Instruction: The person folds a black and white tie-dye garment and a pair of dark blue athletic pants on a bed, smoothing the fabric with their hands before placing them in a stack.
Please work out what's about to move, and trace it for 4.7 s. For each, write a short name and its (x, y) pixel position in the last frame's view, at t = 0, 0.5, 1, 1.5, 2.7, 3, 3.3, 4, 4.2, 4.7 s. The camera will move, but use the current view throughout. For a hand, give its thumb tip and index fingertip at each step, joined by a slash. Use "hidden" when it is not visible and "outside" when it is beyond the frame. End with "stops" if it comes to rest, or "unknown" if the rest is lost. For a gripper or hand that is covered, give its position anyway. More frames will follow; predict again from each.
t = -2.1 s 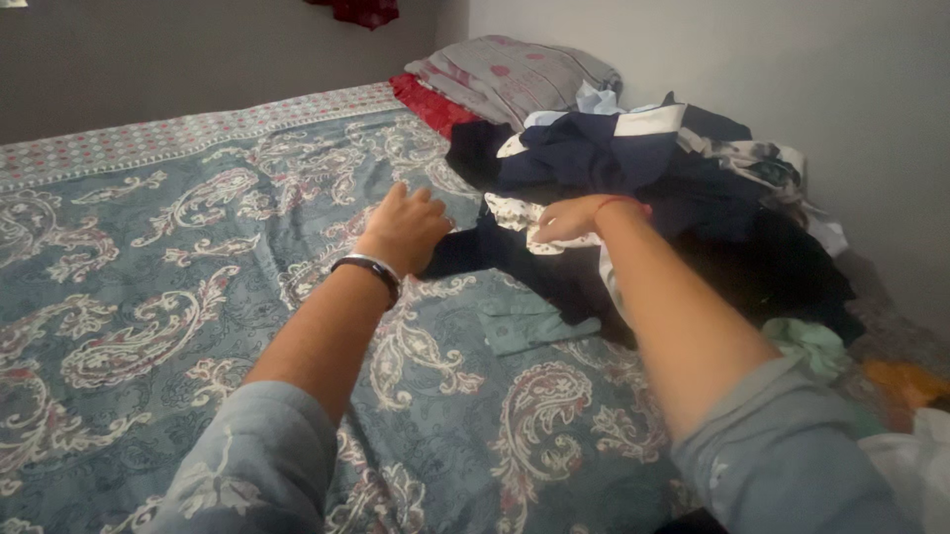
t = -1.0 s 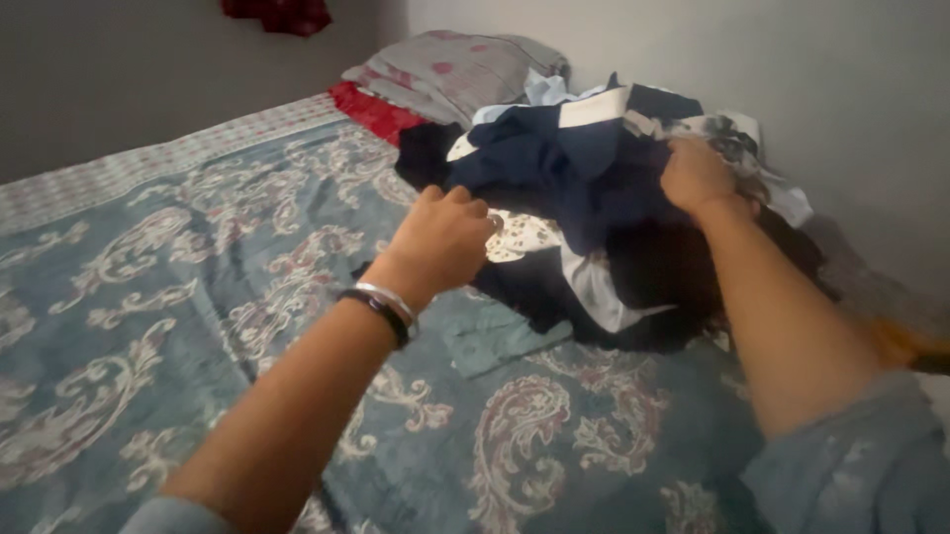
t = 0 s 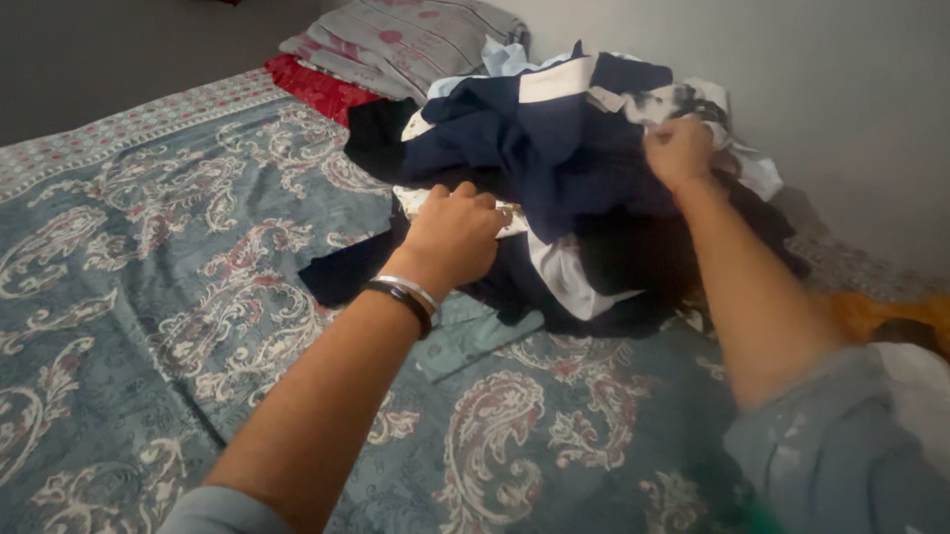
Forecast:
black and white tie-dye garment: (675, 108) (651, 115) (546, 201) (253, 319) outside outside outside outside outside (29, 510)
left hand: (486, 234)/(501, 224) (478, 254)/(492, 239) (495, 203)/(470, 121) (304, 124)/(300, 130) (68, 375)/(67, 347) (87, 416)/(88, 357) (32, 495)/(22, 497) outside outside outside
right hand: (648, 135)/(656, 132) (653, 125)/(654, 119) (492, 187)/(475, 175) (354, 230)/(372, 189) (53, 413)/outside (105, 373)/(92, 352) (136, 272)/(117, 260) (128, 167)/(101, 148) (189, 267)/(163, 258) (342, 401)/(344, 387)

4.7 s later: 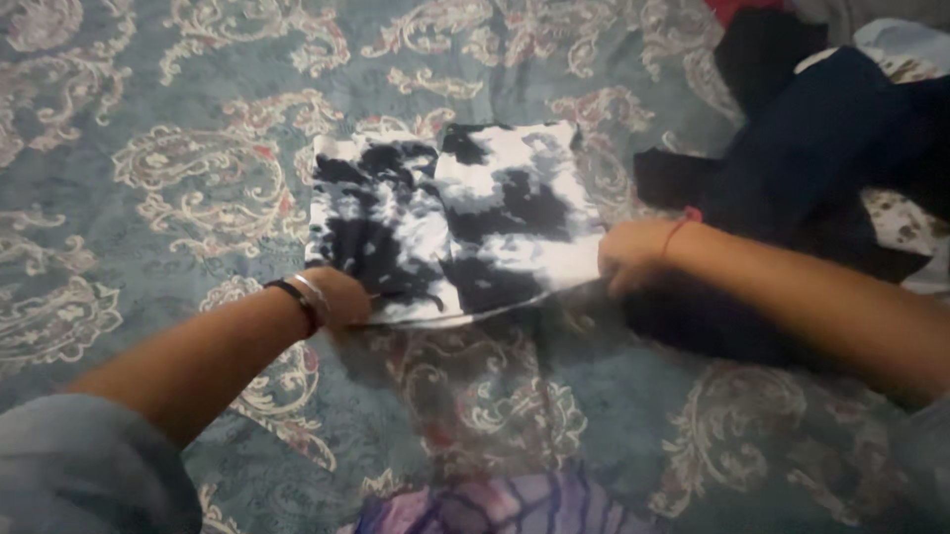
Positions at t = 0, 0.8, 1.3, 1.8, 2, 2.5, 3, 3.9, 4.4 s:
black and white tie-dye garment: (450, 225) (448, 259) (453, 274) (459, 276) (464, 275) (460, 271) (453, 268) (473, 265) (520, 246)
left hand: (342, 345)/(348, 326) (320, 193)/(314, 191) (319, 163)/(305, 166) (284, 155)/(277, 161) (285, 156)/(277, 160) (301, 187)/(284, 210) (320, 303)/(319, 288) (372, 212)/(360, 209) (469, 122)/(463, 109)
right hand: (626, 289)/(629, 279) (514, 190)/(513, 193) (432, 147)/(438, 128) (430, 156)/(434, 148) (436, 136)/(438, 123) (412, 159)/(410, 154) (358, 231)/(355, 233) (401, 232)/(378, 206) (528, 244)/(518, 211)

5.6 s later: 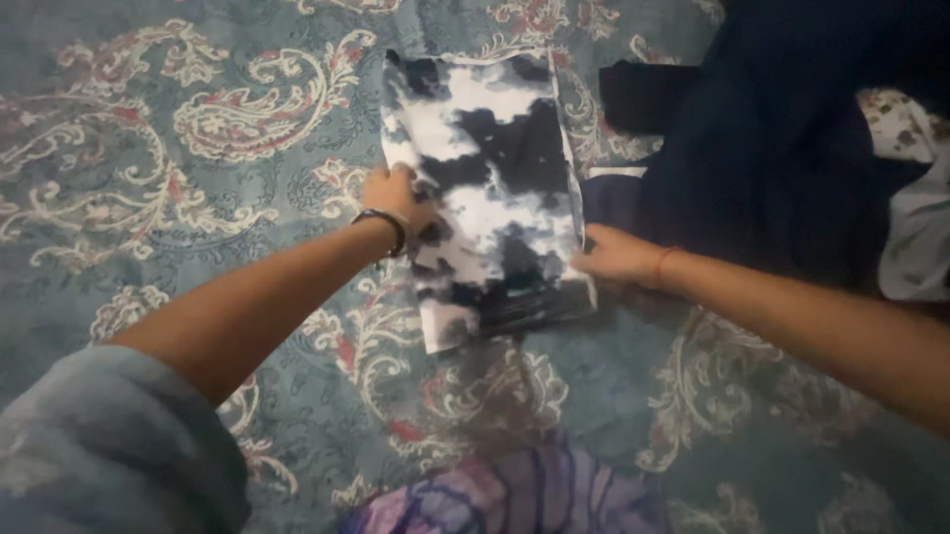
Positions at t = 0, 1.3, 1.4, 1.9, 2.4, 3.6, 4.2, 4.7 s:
black and white tie-dye garment: (487, 196) (485, 225) (483, 234) (464, 212) (466, 199) (471, 190) (431, 204) (298, 231)
left hand: (428, 203)/(412, 183) (412, 278)/(421, 265) (401, 287)/(406, 291) (358, 254)/(382, 244) (382, 154)/(373, 164) (416, 173)/(396, 184) (356, 186)/(340, 166) (184, 217)/(198, 219)
right hand: (572, 262)/(573, 250) (615, 254)/(603, 234) (623, 267)/(604, 269) (601, 211)/(580, 211) (556, 145)/(550, 153) (525, 176)/(550, 176) (491, 171)/(491, 171) (348, 167)/(343, 161)

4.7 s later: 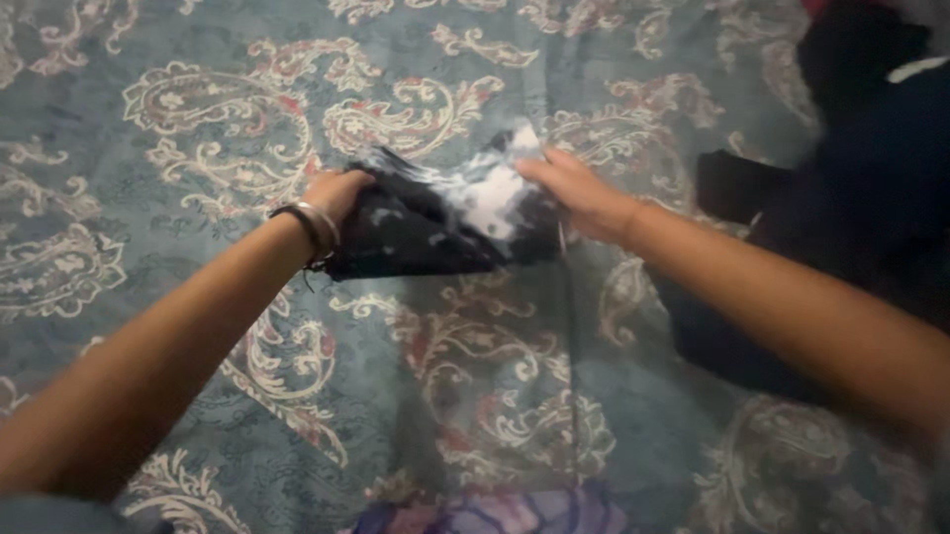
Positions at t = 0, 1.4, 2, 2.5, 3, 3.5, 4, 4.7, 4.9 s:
black and white tie-dye garment: (442, 212) (9, 238) outside outside (215, 201) stops
left hand: (366, 176)/(369, 181) outside/(27, 284) outside outside (143, 305)/(76, 283) (403, 242)/(387, 177) (614, 234)/(650, 188) (701, 234)/(718, 209) (704, 237)/(723, 213)
right hand: (523, 167)/(512, 163) (115, 187)/(130, 183) (55, 224)/(20, 173) (91, 230)/(73, 203) (151, 227)/(92, 186) (420, 188)/(384, 137) (751, 192)/(733, 145) (850, 307)/(898, 279) (852, 306)/(926, 287)

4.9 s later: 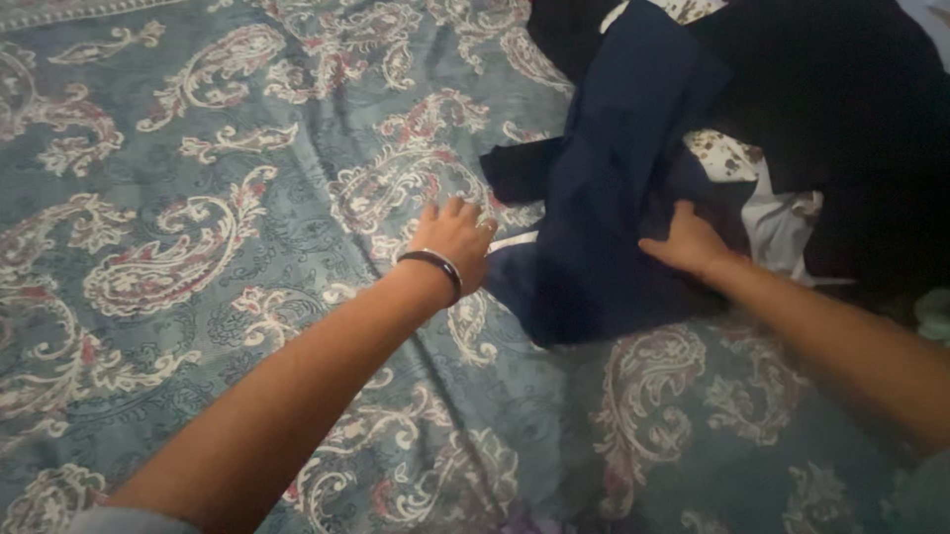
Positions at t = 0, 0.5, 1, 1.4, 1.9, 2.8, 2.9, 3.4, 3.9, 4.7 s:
dark blue pants with white waistband: (616, 200) (598, 195) (489, 256) (420, 241) (429, 238) (389, 267) (387, 271) (378, 276) (379, 262) (384, 268)
left hand: (479, 259)/(486, 229) (547, 242)/(520, 197) (375, 233)/(363, 190) (224, 232)/(220, 204) (278, 247)/(252, 232) (302, 273)/(312, 253) (274, 288)/(295, 260) (208, 348)/(200, 318) (138, 286)/(133, 266) (340, 299)/(321, 233)
right hand: (642, 244)/(684, 201) (542, 193)/(538, 165) (406, 237)/(375, 211) (531, 229)/(491, 206) (523, 184)/(522, 160) (436, 250)/(414, 222) (407, 245)/(396, 222) (310, 289)/(305, 278) (486, 231)/(480, 202) (451, 246)/(453, 237)

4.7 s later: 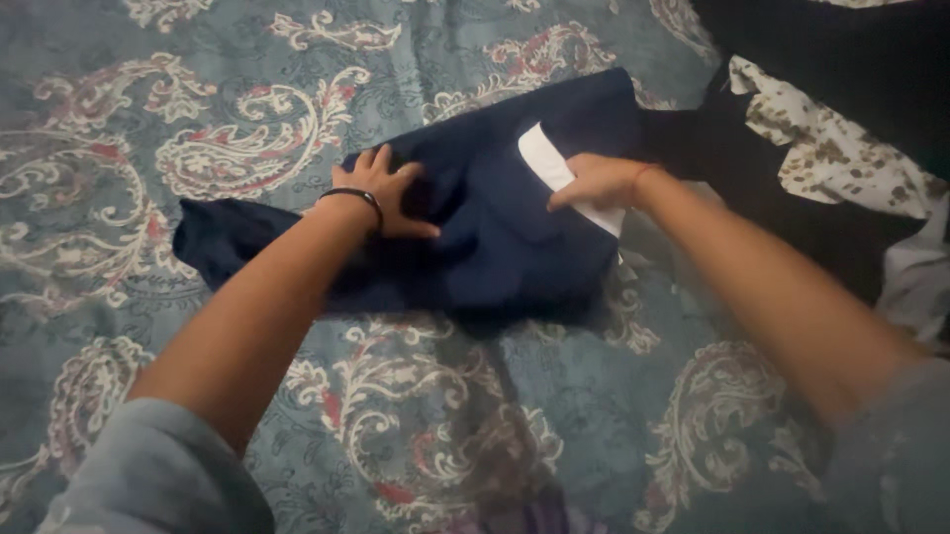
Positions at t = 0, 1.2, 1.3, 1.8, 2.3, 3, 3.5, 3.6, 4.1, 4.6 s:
dark blue pants with white waistband: (468, 215) (448, 194) (450, 196) (455, 189) (467, 201) (492, 257) (491, 256) (496, 257) (499, 255) (502, 252)
left hand: (432, 238)/(423, 164) (374, 255)/(372, 217) (396, 290)/(395, 240) (407, 283)/(408, 259) (446, 290)/(440, 278) (470, 261)/(457, 267) (458, 243)/(463, 245) (458, 240)/(463, 241) (455, 232)/(463, 235) (466, 233)/(473, 233)
right hand: (552, 208)/(552, 199) (654, 197)/(637, 181) (641, 217)/(623, 201) (629, 250)/(620, 205) (707, 257)/(673, 242) (651, 233)/(658, 246) (649, 237)/(652, 223) (652, 245)/(651, 227) (662, 221)/(658, 215) (673, 230)/(683, 242)

